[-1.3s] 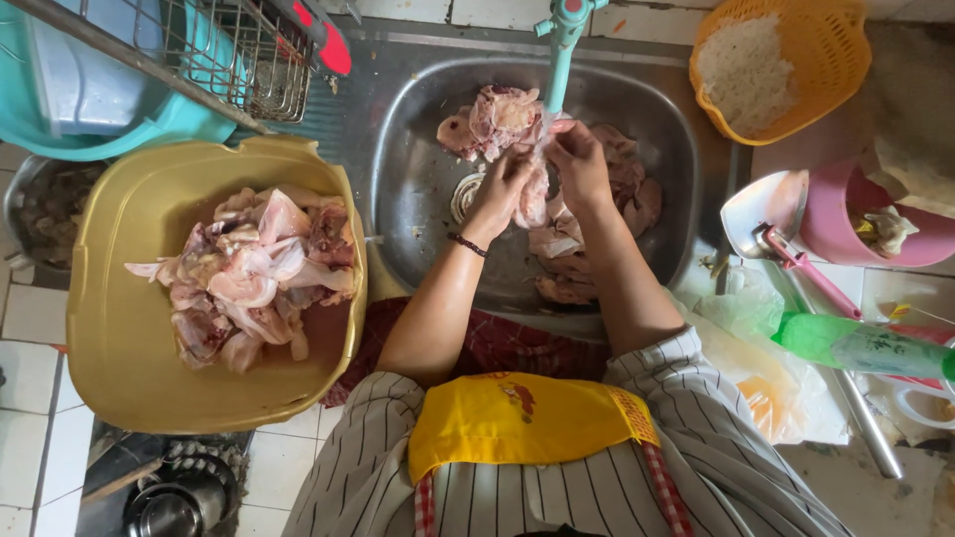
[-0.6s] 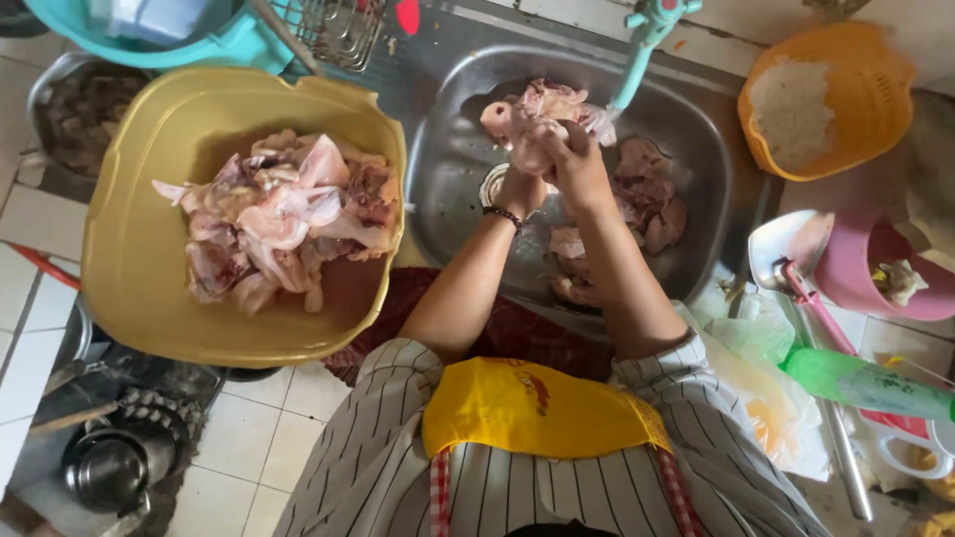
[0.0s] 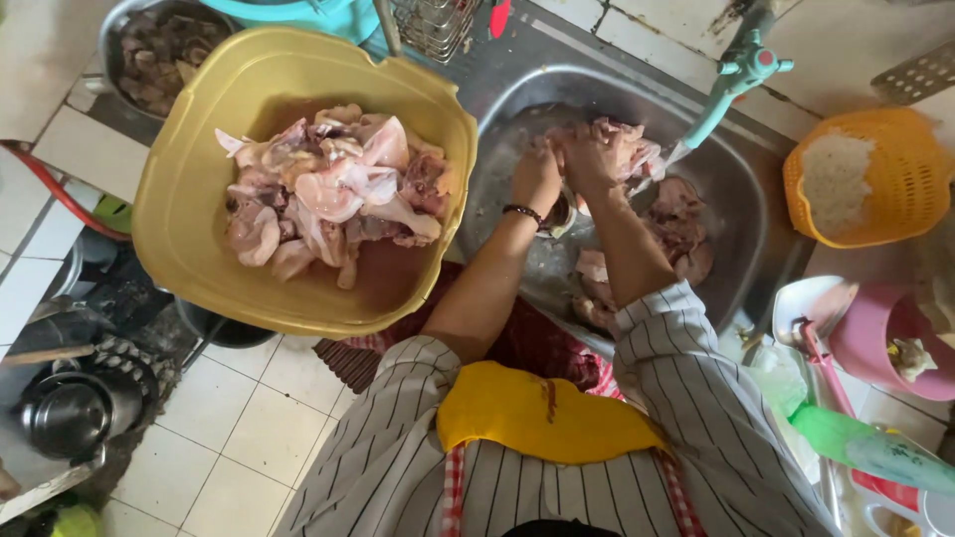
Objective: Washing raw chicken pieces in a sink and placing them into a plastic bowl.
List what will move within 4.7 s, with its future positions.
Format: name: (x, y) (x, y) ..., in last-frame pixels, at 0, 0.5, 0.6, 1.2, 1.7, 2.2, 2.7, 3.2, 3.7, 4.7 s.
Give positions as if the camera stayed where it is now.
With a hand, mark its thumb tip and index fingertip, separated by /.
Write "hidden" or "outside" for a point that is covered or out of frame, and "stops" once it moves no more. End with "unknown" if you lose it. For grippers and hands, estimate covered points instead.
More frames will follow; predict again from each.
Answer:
raw chicken leg piece: (558, 149) (578, 170) (582, 174) (615, 209) (593, 176) (591, 188) (591, 174) (563, 155) (595, 173) (611, 188)
bony raw chicken chunk: (619, 151) (593, 207) hidden hidden hidden hidden hidden hidden hidden hidden
left hand: (552, 158)/(540, 138) (636, 177)/(626, 170) (628, 175)/(618, 185) (609, 175)/(601, 214) (594, 168)/(582, 175) (582, 169)/(582, 184) (599, 161)/(594, 176) (584, 157)/(558, 135) (606, 196)/(585, 153) (610, 215)/(611, 196)
right hand: (564, 166)/(558, 136) (599, 188)/(617, 182) (604, 185)/(615, 169) (643, 183)/(625, 183) (619, 189)/(613, 191) (611, 196)/(606, 198) (602, 194)/(606, 194) (600, 209)/(599, 207) (613, 196)/(615, 195) (623, 190)/(624, 176)

